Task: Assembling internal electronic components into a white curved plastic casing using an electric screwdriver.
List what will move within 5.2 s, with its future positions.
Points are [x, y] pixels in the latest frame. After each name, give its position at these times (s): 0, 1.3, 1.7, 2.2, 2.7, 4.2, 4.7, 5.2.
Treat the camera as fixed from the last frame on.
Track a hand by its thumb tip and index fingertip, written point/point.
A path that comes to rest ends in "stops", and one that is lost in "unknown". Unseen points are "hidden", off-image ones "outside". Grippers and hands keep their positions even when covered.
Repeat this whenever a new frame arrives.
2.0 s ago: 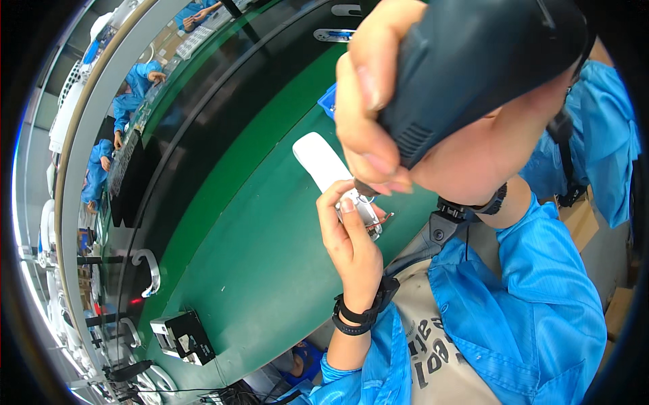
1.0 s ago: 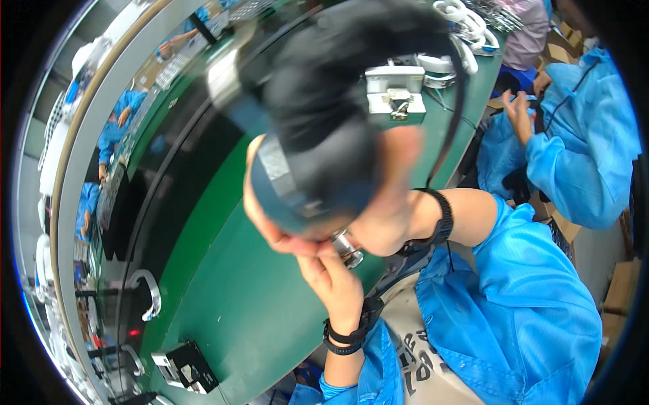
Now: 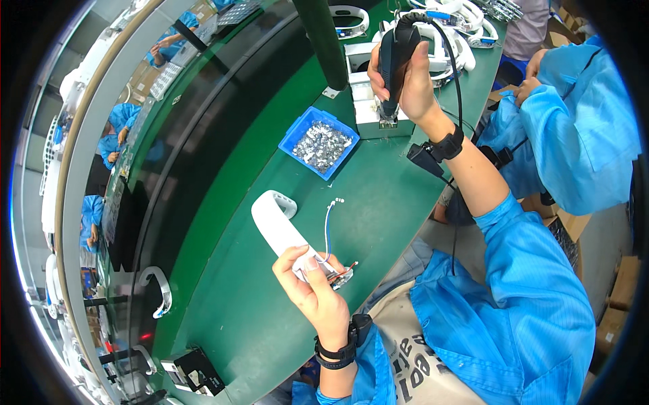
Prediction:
black electric screwdriver: [396, 63] [360, 239] [317, 286] outside [340, 224] [262, 243] stops
white curved plastic casing: [281, 231] [293, 219] [272, 217] [274, 260] [247, 207] [200, 327] [225, 343] [225, 343]
black wrist camera with strap: [358, 329] [356, 339] [355, 347] [336, 359] [279, 324] [278, 382] [289, 381] [276, 376]
black wrist camera with strap: [428, 157] [327, 351] [325, 376] [432, 281] [466, 263] [442, 278] [369, 368] outside
left hand: [308, 257]/[300, 248] [330, 255]/[320, 238] [340, 264]/[316, 249] [277, 290]/[276, 263] [257, 235]/[264, 237] [225, 343]/[220, 348] [211, 350]/[203, 344] [193, 351]/[188, 343]
right hand: [431, 43]/[375, 65] [531, 301]/[275, 279] [443, 283]/[251, 304] [449, 175]/[377, 149] [390, 191]/[385, 166] [365, 233]/[363, 232] [284, 359]/[279, 355] [279, 396]/[254, 394]

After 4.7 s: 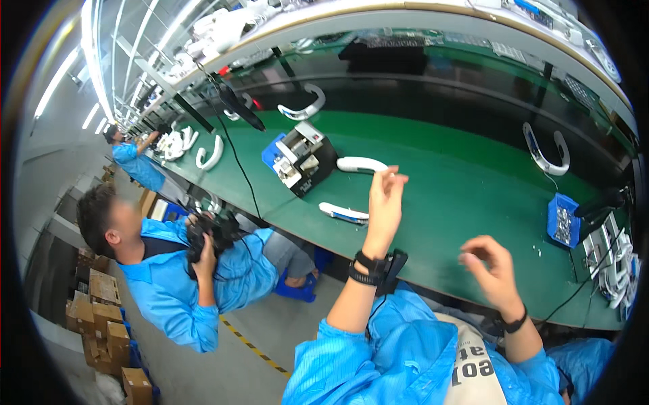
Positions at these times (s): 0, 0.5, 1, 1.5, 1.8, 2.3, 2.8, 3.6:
black wrist camera with strap: [390, 270] [410, 255] [403, 271] [410, 287] [390, 281] [402, 301] [420, 304] [433, 274]
black wrist camera with strap: [504, 326] [451, 327] [485, 311] [487, 298] [499, 302] [478, 326] [473, 329] [472, 327]
left hand: [401, 179]/[397, 168] [408, 160]/[414, 153] [435, 219]/[462, 212] [456, 319]/[456, 312] [474, 320]/[482, 310] [500, 283]/[514, 276] [485, 242]/[497, 236] [438, 205]/[444, 198]
right hand: [467, 258]/[465, 251] [407, 268]/[416, 241] [411, 262]/[410, 240] [411, 263]/[419, 274] [417, 278]/[407, 287] [447, 283]/[429, 273] [420, 280]/[407, 275] [435, 254]/[421, 249]

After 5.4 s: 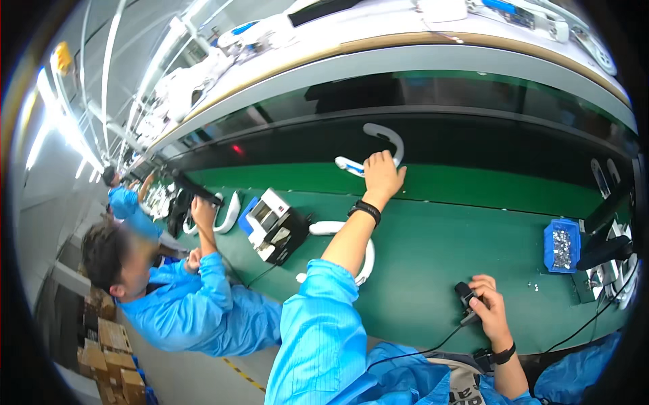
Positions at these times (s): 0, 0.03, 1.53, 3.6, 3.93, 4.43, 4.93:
white curved plastic casing: [398, 154] [399, 153] [382, 235] stops
black wrist camera with strap: [467, 299] [468, 297] [441, 283] [475, 326] [480, 344] [476, 350] [473, 355]
black wrist camera with strap: [489, 357] [490, 358] [488, 353] [495, 390] [481, 402] outside outside
left hand: [400, 168]/[389, 157] [405, 167]/[391, 157] [432, 296]/[421, 268] [491, 351]/[479, 336] [488, 356]/[473, 347] [490, 367]/[484, 360] [482, 387]/[475, 382]
right hand: [471, 300]/[473, 299] [472, 300]/[473, 299] [445, 288]/[443, 293] [553, 265]/[542, 271] [547, 300]/[535, 302] [496, 376]/[494, 366] outside

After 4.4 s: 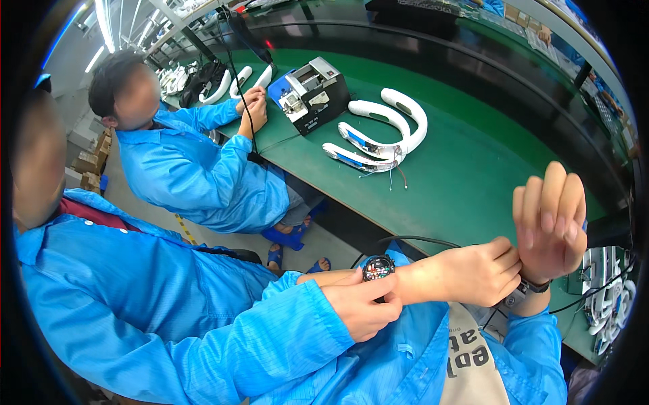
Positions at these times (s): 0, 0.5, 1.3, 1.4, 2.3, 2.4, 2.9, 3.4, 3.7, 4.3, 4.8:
black wrist camera with strap: [498, 265] [493, 268] hidden hidden [455, 275] [446, 244] [442, 222] [451, 189] stops
black wrist camera with strap: [520, 292] [538, 293] [529, 266] [532, 261] [497, 277] [483, 235] [470, 232] [510, 224] stops
left hand: [509, 287]/[507, 274] [506, 302]/[503, 292] [513, 304]/[537, 286] [512, 291]/[537, 266] [468, 296]/[493, 262] [462, 266]/[475, 227] [463, 236]/[466, 192] [459, 201]/[445, 161] [442, 209]/[436, 159] [399, 242]/[404, 241] [386, 326]/[396, 326]
right hand: [572, 227]/[561, 229] [565, 328]/[566, 295] [580, 295]/[604, 221] [607, 207]/[609, 143] [530, 140]/[527, 137] [522, 165]/[512, 163] [477, 254]/[496, 209] [529, 233]/[547, 211] unknown

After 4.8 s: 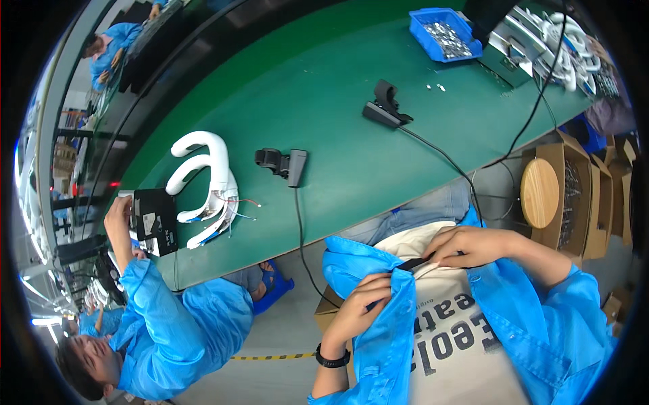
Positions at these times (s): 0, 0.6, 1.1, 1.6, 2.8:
left hand: [387, 299]/[394, 290] [369, 305]/[368, 291] [370, 299]/[374, 288] [336, 279]/[340, 274] [179, 268]/[179, 269]
right hand: [444, 264]/[431, 262] [431, 258]/[418, 260] [384, 265]/[374, 274] [374, 274]/[368, 270] [385, 270]/[379, 261]

